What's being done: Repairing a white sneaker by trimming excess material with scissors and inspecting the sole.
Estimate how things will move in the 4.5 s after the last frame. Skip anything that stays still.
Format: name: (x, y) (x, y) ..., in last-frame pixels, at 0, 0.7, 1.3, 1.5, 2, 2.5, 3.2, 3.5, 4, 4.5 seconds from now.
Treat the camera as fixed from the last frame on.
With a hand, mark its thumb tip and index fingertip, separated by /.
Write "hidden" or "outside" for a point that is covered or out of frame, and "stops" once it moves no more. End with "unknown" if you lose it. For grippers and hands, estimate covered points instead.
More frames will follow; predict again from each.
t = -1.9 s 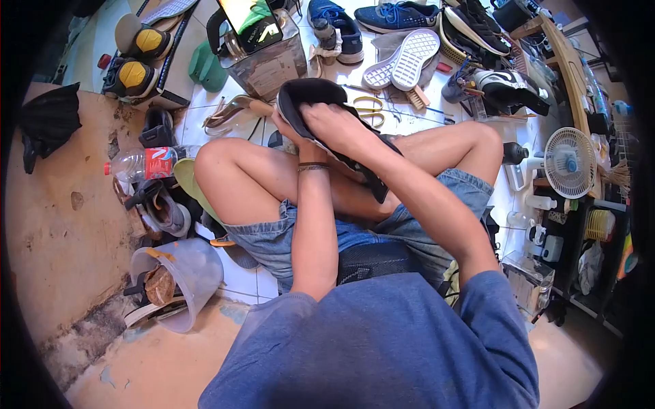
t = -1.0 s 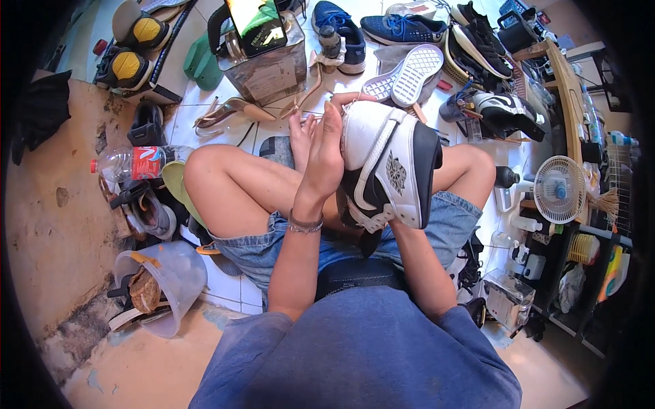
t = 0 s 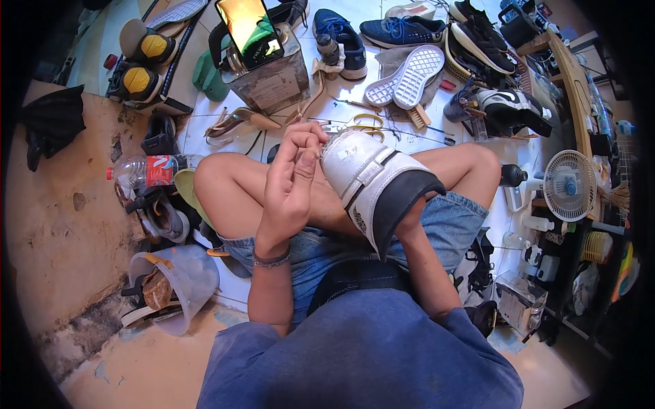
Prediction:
white and black high-top sneaker: (377, 186) (389, 190) (379, 186) (376, 185) (325, 199) (316, 222) (385, 249) (382, 251) (401, 232) (408, 223)
left hand: (316, 151)/(320, 151) (336, 169)/(333, 151) (322, 158)/(313, 146) (320, 160)/(314, 151) (346, 250)/(261, 155) (337, 280)/(248, 137) (401, 289)/(376, 205) (395, 287)/(387, 211) (424, 265)/(424, 204) (437, 249)/(440, 209)
right hand: (365, 201)/(371, 176) (361, 204)/(365, 174) (357, 195)/(352, 160) (397, 180)/(354, 160) (326, 225)/(319, 203) (368, 131)/(366, 120) (370, 136)/(368, 124) (410, 154)/(412, 138) (426, 247)/(429, 232) (453, 226)/(461, 221)

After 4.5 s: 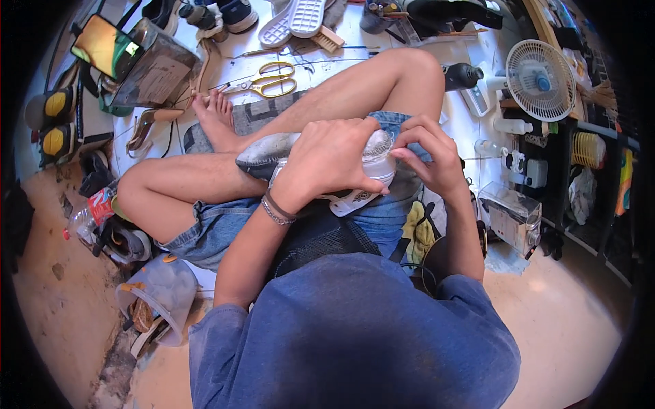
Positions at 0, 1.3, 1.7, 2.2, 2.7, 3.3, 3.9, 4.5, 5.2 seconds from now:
white and black high-top sneaker: (333, 164) (287, 153) (244, 147) (271, 140) (295, 152) (292, 159) (298, 171) (299, 173) (288, 175)
gold-handled scissors: (260, 82) (258, 87) (260, 76) (450, 101) (389, 209) (360, 200) (401, 214) (384, 209) (389, 210)
left hand: (380, 184)/(371, 135) (311, 189)/(278, 105) (273, 186)/(221, 102) (302, 176)/(254, 99) (329, 181)/(307, 112) (325, 191)/(308, 123) (326, 199)/(320, 140) (327, 204)/(319, 143) (314, 211)/(311, 147)
right hand: (391, 153)/(398, 144) (279, 87)/(270, 71) (287, 83)/(282, 72) (457, 191)/(439, 138) (445, 268)/(403, 223) (410, 251)/(380, 226) (464, 261)/(403, 229) (437, 246)/(392, 232) (440, 255)/(409, 220)

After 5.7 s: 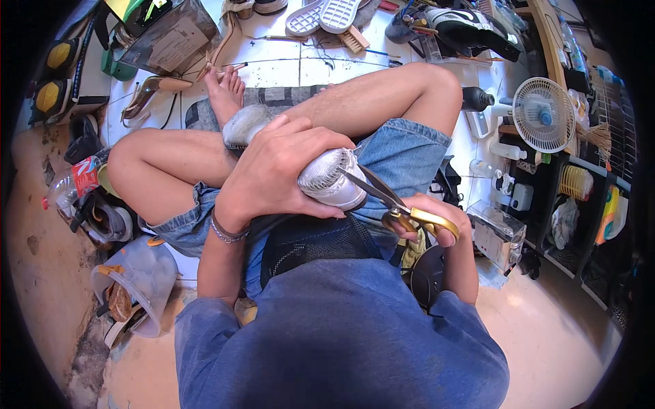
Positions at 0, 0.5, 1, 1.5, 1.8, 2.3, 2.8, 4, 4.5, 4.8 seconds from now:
white and black high-top sneaker: (315, 172) (317, 177) (318, 184) (313, 180) (313, 178) (302, 179) (286, 165) (283, 164) (300, 152) (300, 137)
gold-handled scissors: (402, 210) (444, 201) (417, 212) (399, 209) (465, 183) (308, 46) (300, 55) stops
left hand: (336, 210)/(346, 147) (337, 214)/(352, 159) (338, 221)/(353, 164) (338, 235)/(345, 131) (345, 236)/(346, 136) (327, 229)/(310, 122) (319, 225)/(294, 119) (317, 211)/(284, 117) (348, 195)/(329, 125) (345, 168)/(306, 98)
right hand: (450, 253)/(404, 229) (486, 255)/(426, 212) (445, 248)/(421, 221) (413, 233)/(397, 226) (484, 214)/(449, 201) (310, 57)/(326, 45) (348, 194)/(329, 161) (320, 191)/(316, 167) (356, 175)/(362, 160) (359, 206)/(367, 190)

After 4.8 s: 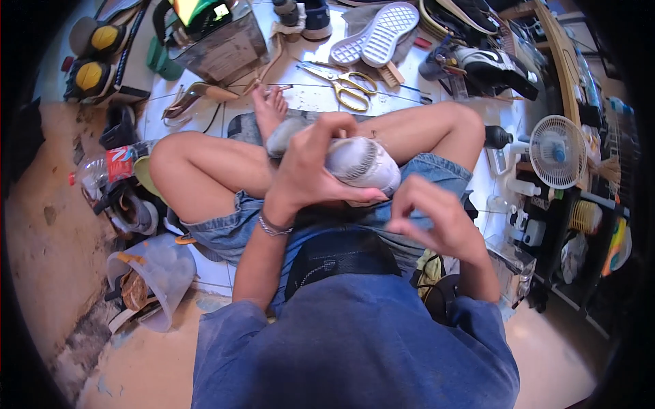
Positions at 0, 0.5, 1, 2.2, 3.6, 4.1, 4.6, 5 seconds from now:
white and black high-top sneaker: (346, 162) (346, 152) (350, 148) (351, 156) (313, 181) (294, 199) (312, 202) (374, 210)
left hand: (381, 194)/(355, 128) (402, 185)/(384, 123) (415, 174)/(407, 131) (405, 174)/(401, 134) (254, 150)/(278, 128) (253, 88)/(269, 85) (230, 188)/(258, 149) (298, 209)/(311, 164)
right hand: (391, 228)/(399, 214) (395, 176)/(403, 164) (420, 162)/(425, 163) (411, 162)/(417, 154) (275, 200)/(279, 143) (274, 219)/(266, 152) (321, 231)/(320, 170) (312, 134)/(319, 98)

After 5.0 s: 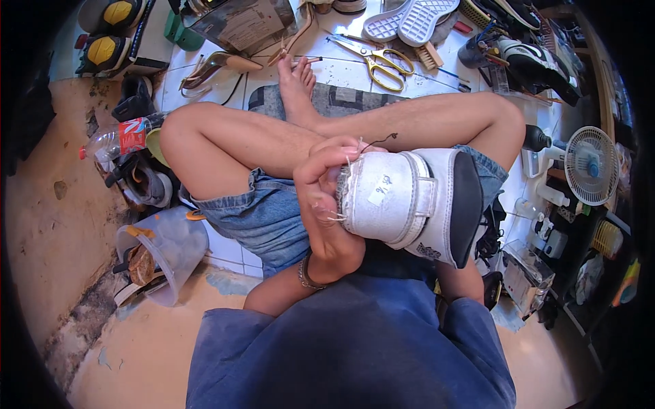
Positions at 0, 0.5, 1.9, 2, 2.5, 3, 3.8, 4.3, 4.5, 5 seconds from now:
white and black high-top sneaker: (404, 204) (408, 212) (400, 272) (398, 272) (393, 257) (309, 193) (311, 183) (365, 161) (373, 174) (367, 171)
left hand: (317, 197)/(337, 145) (341, 200)/(330, 185) (357, 301)/(393, 258) (363, 285)/(381, 260) (340, 253)/(304, 231) (216, 168)/(197, 147) (262, 150)/(249, 131) (299, 150)/(300, 125) (343, 191)/(339, 129) (319, 168)/(337, 137)
right hand: (340, 111)/(350, 72) (285, 60)/(304, 60) (270, 77)/(292, 61) (267, 78)/(289, 63) (338, 147)/(344, 113) (296, 211)/(300, 156) (305, 203)/(296, 151) (362, 180)/(358, 139) (375, 177)/(377, 164) (363, 171)/(364, 170)

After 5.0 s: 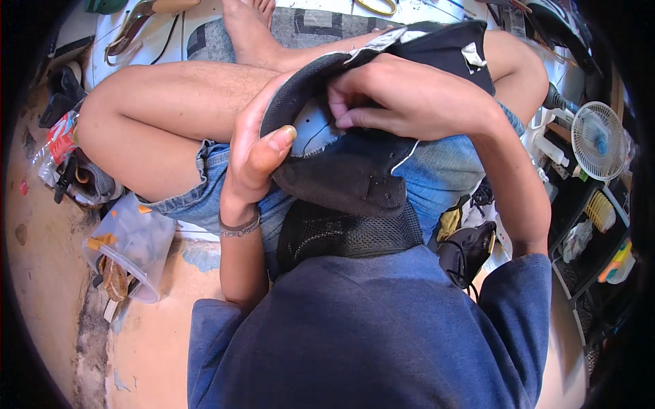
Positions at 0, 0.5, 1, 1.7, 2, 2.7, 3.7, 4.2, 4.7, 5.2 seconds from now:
white and black high-top sneaker: (358, 123) (364, 117) (369, 117) (371, 113) (371, 116) (372, 112) (384, 103) (382, 85) (445, 25) (414, 35)
left hand: (288, 132)/(311, 76) (296, 145)/(311, 78) (298, 145)/(311, 76) (307, 147)/(318, 76) (311, 148)/(321, 79) (298, 134)/(323, 77) (312, 133)/(329, 79) (340, 61)/(332, 37) outside outside
right hand: (351, 121)/(352, 118) (331, 119)/(338, 126) (338, 105)/(344, 104) (344, 125)/(336, 100) (340, 127)/(331, 120) (364, 96)/(350, 87) (346, 149)/(386, 132) (345, 118)/(352, 126) (405, 33)/(413, 48) (364, 33)/(372, 43)

